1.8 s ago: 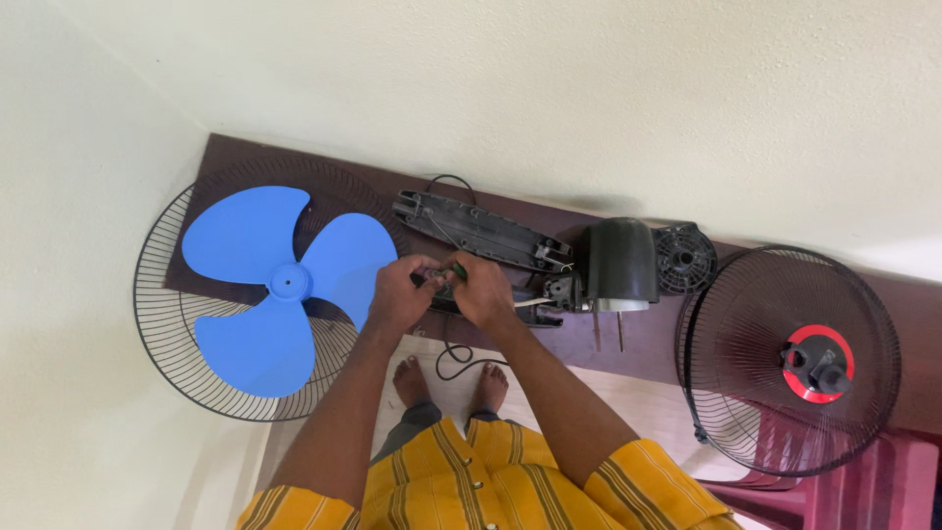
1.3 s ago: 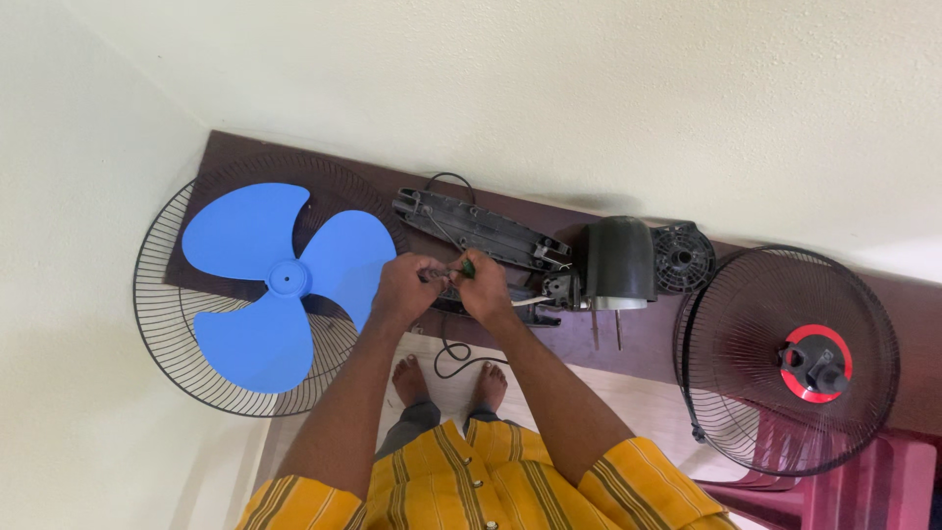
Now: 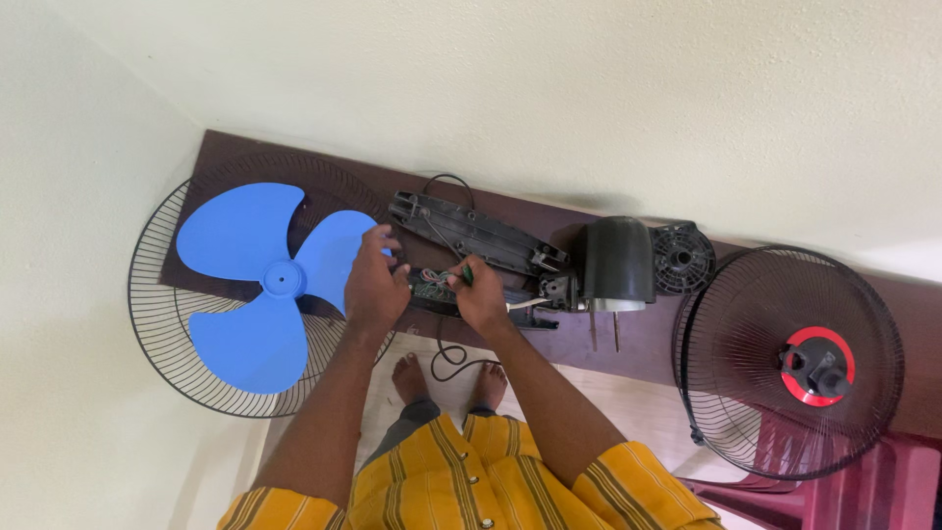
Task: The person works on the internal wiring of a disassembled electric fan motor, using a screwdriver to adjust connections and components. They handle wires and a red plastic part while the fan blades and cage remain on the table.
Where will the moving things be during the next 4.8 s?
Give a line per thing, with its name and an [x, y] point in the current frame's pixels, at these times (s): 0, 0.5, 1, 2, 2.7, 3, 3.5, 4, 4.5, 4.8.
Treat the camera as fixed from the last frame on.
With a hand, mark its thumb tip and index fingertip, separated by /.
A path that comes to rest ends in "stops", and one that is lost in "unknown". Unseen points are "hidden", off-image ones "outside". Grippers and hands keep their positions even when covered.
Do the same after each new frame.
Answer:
left hand: [405, 269]/[388, 236] [390, 266]/[392, 229] [412, 257]/[411, 254] [408, 254]/[401, 265] [422, 287]/[437, 270] [426, 276]/[433, 273] [417, 286]/[422, 263] [426, 290]/[438, 282] [415, 272]/[414, 270] [362, 247]/[355, 271]

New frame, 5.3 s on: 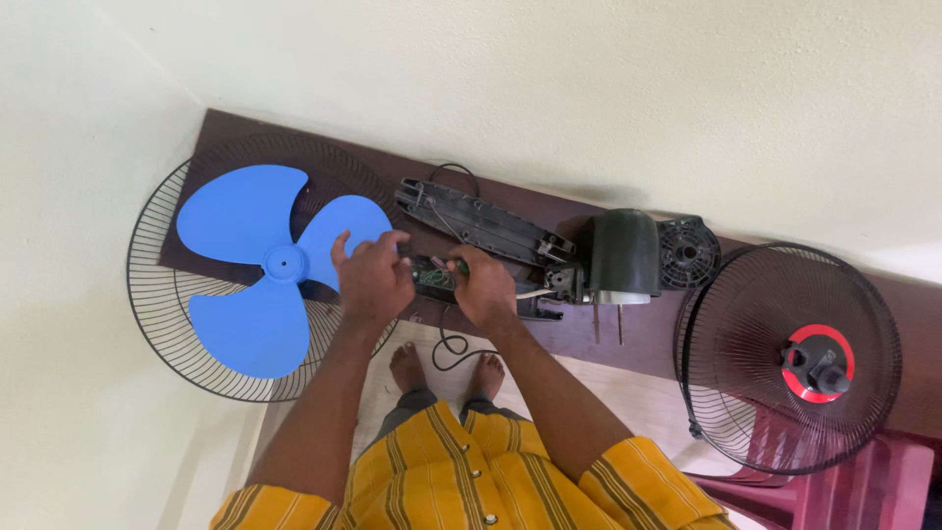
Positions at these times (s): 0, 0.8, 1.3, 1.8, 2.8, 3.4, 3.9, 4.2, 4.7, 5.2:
green-handled screwdriver: [461, 266] [466, 266] [459, 268] [462, 269] [470, 274] [470, 277] [472, 275] [474, 273] [482, 276] [462, 285]
left hand: [402, 266]/[403, 243] [441, 275]/[443, 256] [429, 269]/[434, 256] [427, 271]/[431, 259] [425, 255]/[419, 244] [432, 282]/[435, 272] [427, 281]/[430, 277] [428, 280]/[426, 273] [450, 285]/[448, 265] [445, 263]/[438, 260]
right hand: [452, 263]/[453, 254] [450, 259]/[451, 254] [434, 267]/[441, 259] [449, 267]/[446, 258] [456, 273]/[453, 264] [447, 280]/[451, 269] [452, 272]/[452, 273] [454, 270]/[456, 272] [459, 272]/[464, 268] [459, 287]/[454, 275]

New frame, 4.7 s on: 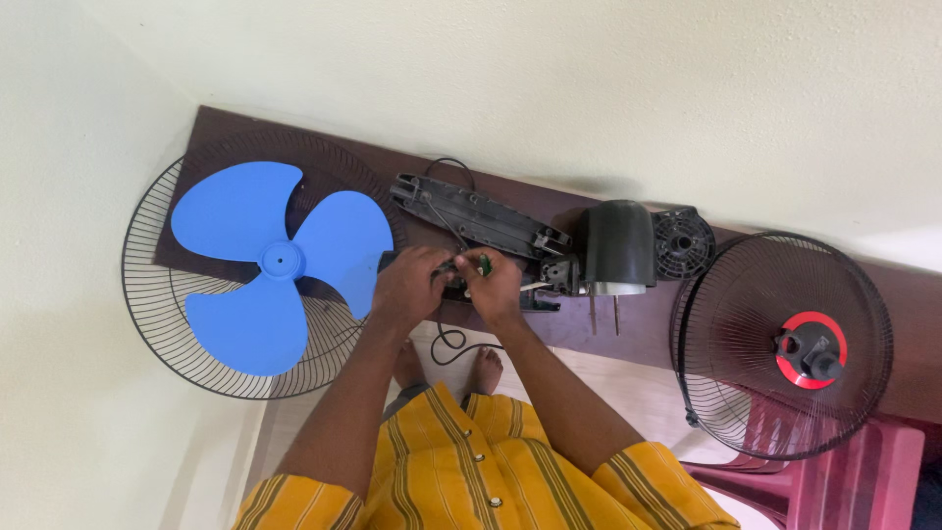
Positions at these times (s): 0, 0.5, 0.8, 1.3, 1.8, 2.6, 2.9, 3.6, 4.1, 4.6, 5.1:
green-handled screwdriver: [481, 266] [462, 275] [462, 278] [465, 278] [467, 271] [468, 269] [468, 267] [469, 268] [467, 263] [476, 263] [484, 252]
left hand: [450, 275]/[448, 254] [444, 254]/[438, 250] [445, 275]/[442, 262] [442, 290]/[447, 260] [450, 285]/[444, 266] [447, 282]/[442, 276] [436, 277]/[432, 267] [397, 238]/[388, 246] [448, 267]/[442, 246] [445, 273]/[444, 249] [455, 266]/[449, 249]
right hand: [458, 262]/[464, 259] [459, 277]/[454, 265] [462, 283]/[458, 274] [468, 280]/[461, 272] [468, 273]/[462, 265] [467, 271]/[462, 264] [466, 271]/[461, 263] [466, 273]/[460, 267] [462, 268]/[461, 240] [466, 266]/[471, 244] [474, 246]/[481, 235]

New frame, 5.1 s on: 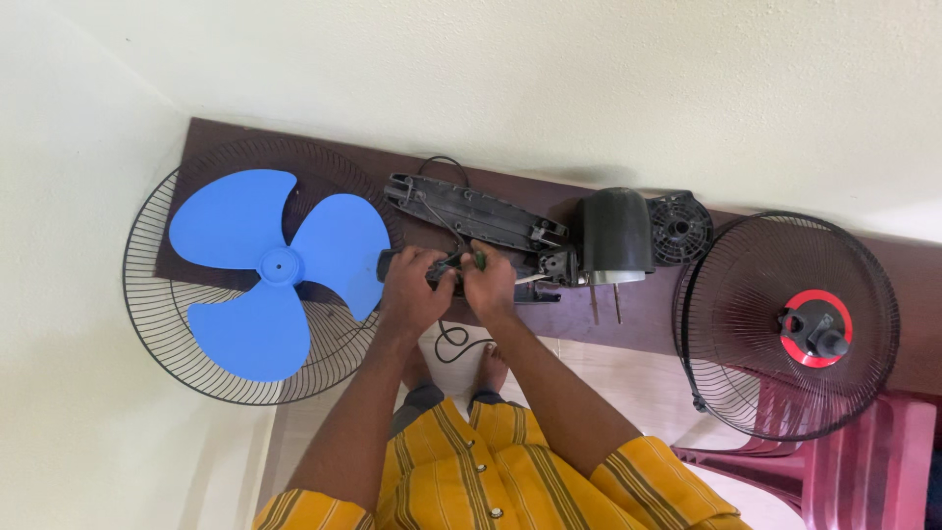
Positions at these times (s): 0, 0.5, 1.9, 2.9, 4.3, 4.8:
green-handled screwdriver: [477, 259] [465, 252] hidden [572, 203] [558, 196] [557, 211]
long black plastic housing cover: [475, 212] [475, 212] [479, 207] [484, 212] [476, 217] [466, 238]
left hand: [448, 276]/[440, 259] [433, 266]/[431, 256] [536, 257]/[533, 235] [522, 268]/[516, 252] [495, 247]/[480, 239] [487, 255]/[487, 260]
right hand: [466, 253]/[472, 242] [441, 256]/[445, 234] [571, 239]/[562, 235] [561, 206]/[568, 208] [547, 213]/[557, 201] [546, 234]/[550, 219]

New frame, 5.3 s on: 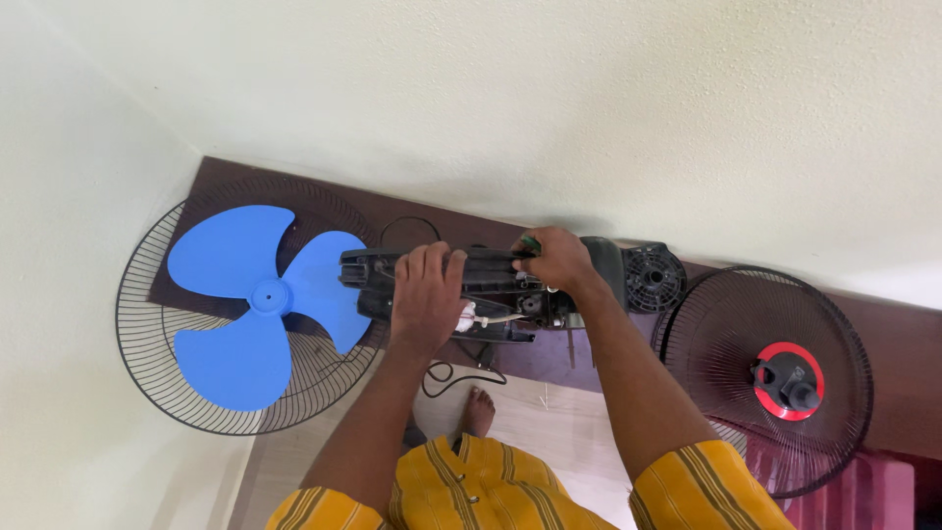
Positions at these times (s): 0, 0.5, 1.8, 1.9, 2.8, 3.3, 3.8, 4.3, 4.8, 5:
green-handled screwdriver: [530, 244] [548, 242] [523, 275] [521, 277] [508, 282] [521, 274] [509, 271] [522, 275] [517, 274] [514, 272]
long black plastic housing cover: [437, 269] [434, 289] stops
left hand: [465, 302]/[459, 254] [440, 316]/[433, 258] [443, 312]/[433, 254] [444, 313]/[432, 253] [444, 310]/[438, 254] [443, 309]/[439, 255] [438, 303]/[442, 255] [437, 303]/[441, 255] [439, 299]/[444, 252] [441, 307]/[442, 256]
right hand: [516, 269]/[518, 253] [538, 237]/[524, 246] [518, 268]/[517, 267] [510, 274]/[512, 270] [501, 286]/[502, 275] [514, 274]/[517, 267] [500, 272]/[505, 261] [515, 269]/[515, 267] [508, 271]/[511, 262] [505, 272]/[509, 262]

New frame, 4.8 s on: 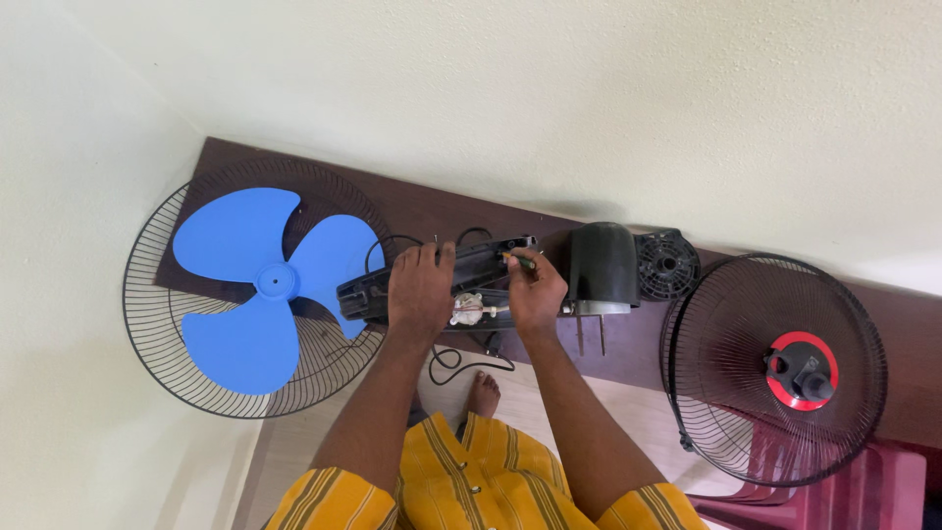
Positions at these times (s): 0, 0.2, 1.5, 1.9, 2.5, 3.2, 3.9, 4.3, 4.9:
green-handled screwdriver: [521, 262] [517, 260] [542, 276] [543, 278] [537, 281] [560, 285] [610, 288] [601, 299] [594, 289]
left hand: [441, 287]/[447, 239] [443, 295]/[445, 243] [442, 285]/[449, 230] [456, 296]/[446, 234] [503, 307]/[501, 287] [512, 329]/[500, 330] [514, 322]/[517, 309] [555, 303]/[538, 273] [550, 278]/[538, 261]
right hand: [511, 259]/[515, 250] [509, 260]/[513, 250] [554, 260]/[538, 271] [553, 264]/[540, 275] [547, 267]/[533, 280] [571, 269]/[557, 281] [597, 277]/[592, 288] [586, 290]/[582, 296] [577, 282]/[573, 287]

